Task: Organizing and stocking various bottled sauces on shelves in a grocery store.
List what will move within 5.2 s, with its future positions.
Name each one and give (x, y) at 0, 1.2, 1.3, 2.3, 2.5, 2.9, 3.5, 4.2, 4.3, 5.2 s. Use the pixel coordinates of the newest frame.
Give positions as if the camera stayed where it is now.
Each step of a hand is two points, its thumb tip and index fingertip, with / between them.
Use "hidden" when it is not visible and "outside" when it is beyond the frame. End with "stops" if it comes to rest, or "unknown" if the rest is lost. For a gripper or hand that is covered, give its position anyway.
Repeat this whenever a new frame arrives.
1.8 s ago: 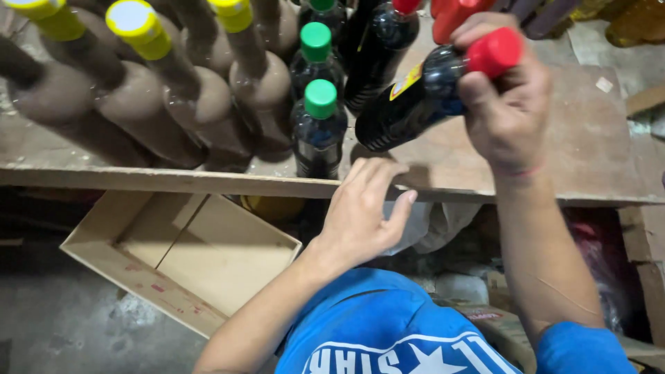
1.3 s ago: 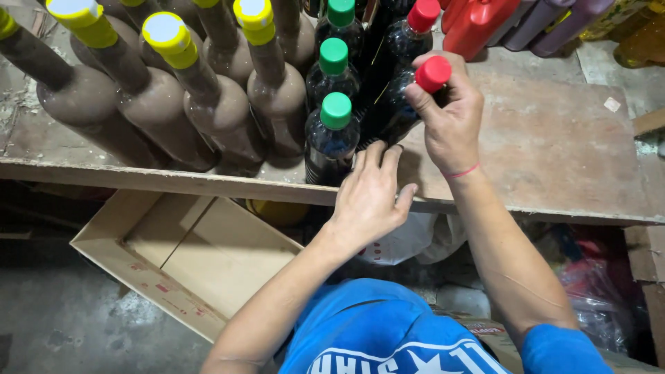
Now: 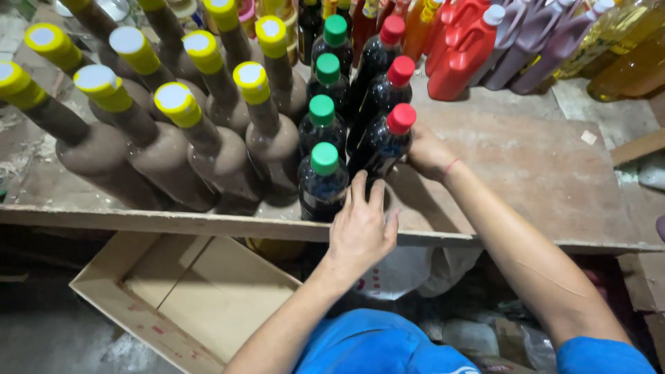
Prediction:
dark soy sauce bottle with red cap: (380, 151) (377, 143) (374, 131) stops
left hand: (396, 213)/(380, 180) (394, 202)/(383, 179) (395, 206)/(385, 183) outside outside outside outside outside (592, 359)/outside (509, 312)/(509, 334)
right hand: (393, 147)/(383, 134) (394, 144)/(382, 130) (406, 145)/(401, 125) outside outside outside outside outside outside outside

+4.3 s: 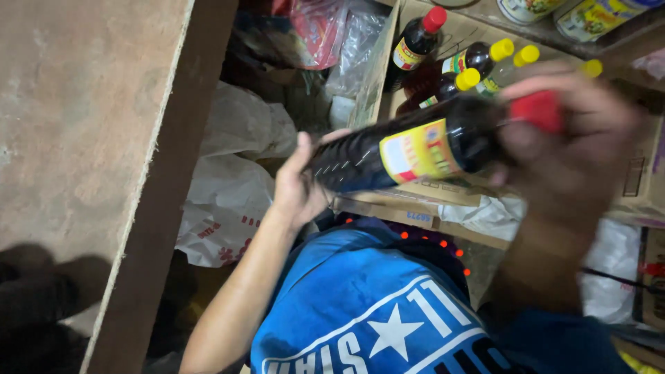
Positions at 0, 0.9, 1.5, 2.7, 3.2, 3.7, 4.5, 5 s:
dark soy sauce bottle with red cap: (421, 151) (324, 200) (310, 195) (215, 231) hidden hidden outside outside
left hand: (307, 135)/(352, 133) (251, 192)/(280, 190) (281, 187)/(278, 172) (166, 229)/(207, 229) outside/(70, 326) outside outside outside
right hand: (503, 127)/(510, 101) (401, 120)/(393, 152) (333, 168)/(351, 165) (300, 186)/(281, 140) unknown

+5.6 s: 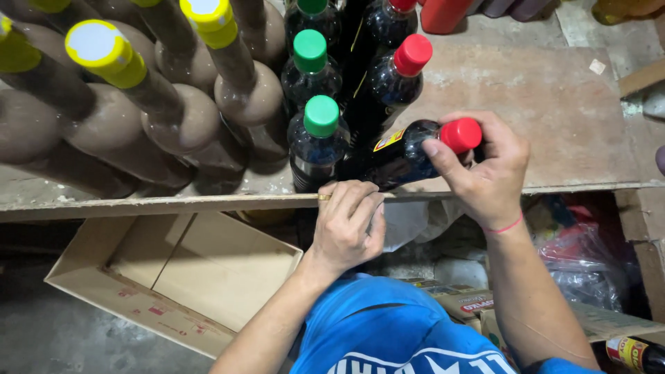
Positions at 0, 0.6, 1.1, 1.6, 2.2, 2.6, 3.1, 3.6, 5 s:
dark soy sauce bottle with red cap: (382, 96) (382, 96) (382, 96) (382, 96) (382, 96) (382, 96) (382, 96) (382, 96) (422, 91)
dark soy sauce bottle with red cap: (403, 156) (460, 144) (459, 134) (452, 131) (452, 131) (452, 131) (452, 131) (452, 131) (467, 129)
dark soy sauce bottle with red cap: (380, 33) (380, 33) (380, 33) (380, 33) (396, 39) (403, 42) (408, 44) (426, 62) hidden
left hand: (380, 208)/(381, 197) (384, 205)/(379, 183) (378, 199)/(375, 183) (385, 202)/(378, 180) outside outside outside outside (472, 41)/(497, 11)
right hand: (432, 142)/(449, 126) (485, 115)/(503, 112) (483, 105)/(513, 94) outside outside outside outside outside (488, 97)/(507, 92)

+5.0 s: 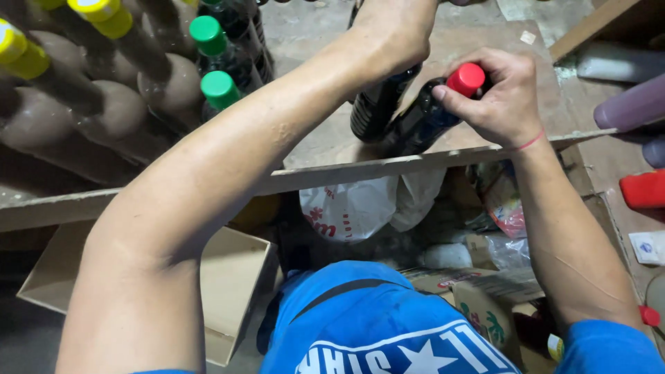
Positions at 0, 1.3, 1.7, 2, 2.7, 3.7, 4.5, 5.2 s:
dark soy sauce bottle with red cap: (382, 88) (534, 70) hidden hidden hidden hidden hidden hidden
dark soy sauce bottle with red cap: (424, 119) (402, 100) stops
left hand: (419, 38)/(437, 8) (587, 231)/(600, 203) (577, 318)/(579, 309) (556, 358)/(565, 347) (523, 357)/(525, 340) outside outside/(561, 371) outside/(556, 364)
right hand: (438, 88)/(455, 81) (555, 187)/(559, 182) (621, 333)/(614, 337) outside outside unknown

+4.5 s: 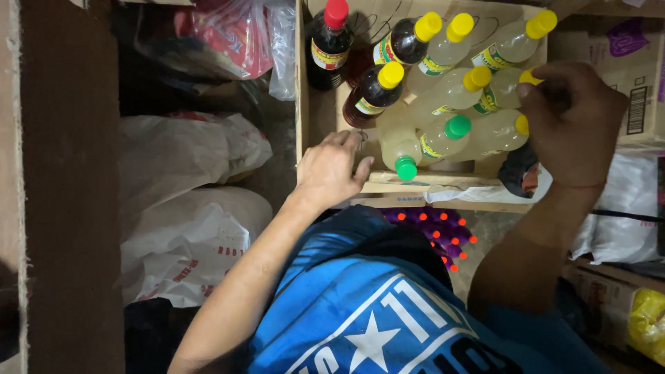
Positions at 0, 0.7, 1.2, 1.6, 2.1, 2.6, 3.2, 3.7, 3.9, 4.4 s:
reddish vinegar bottle with yellow cap: (371, 99) (362, 100) (366, 100) (374, 88) (353, 105) (341, 116) (323, 166) (261, 212) (244, 229) (229, 242)
left hand: (369, 163)/(359, 140) (360, 162)/(350, 146) (361, 163)/(353, 148) (346, 136)/(337, 111) (332, 140)/(317, 110) (356, 168)/(313, 88) (250, 186)/(341, 185) (198, 220)/(277, 230) (177, 251)/(253, 255) (174, 275)/(247, 253)
right hand: (525, 89)/(540, 80) (369, 96)/(381, 63) (371, 87)/(386, 69) (384, 61)/(399, 49) (349, 90)/(361, 76) (333, 98)/(347, 77) (335, 12)/(349, 61) (218, 105)/(231, 133) (148, 122)/(197, 158) (145, 173)/(156, 171)

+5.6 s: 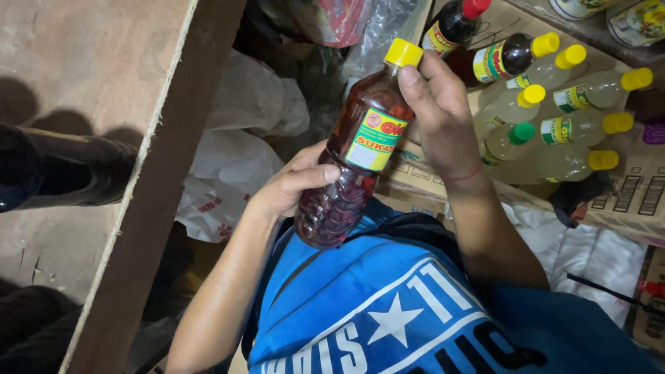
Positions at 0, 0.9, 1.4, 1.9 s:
reddish vinegar bottle with yellow cap: (359, 154) (174, 219) outside outside
left hand: (332, 175)/(366, 146) (245, 261)/(152, 218) outside outside
right hand: (407, 69)/(386, 60) (105, 179)/(134, 152) outside outside

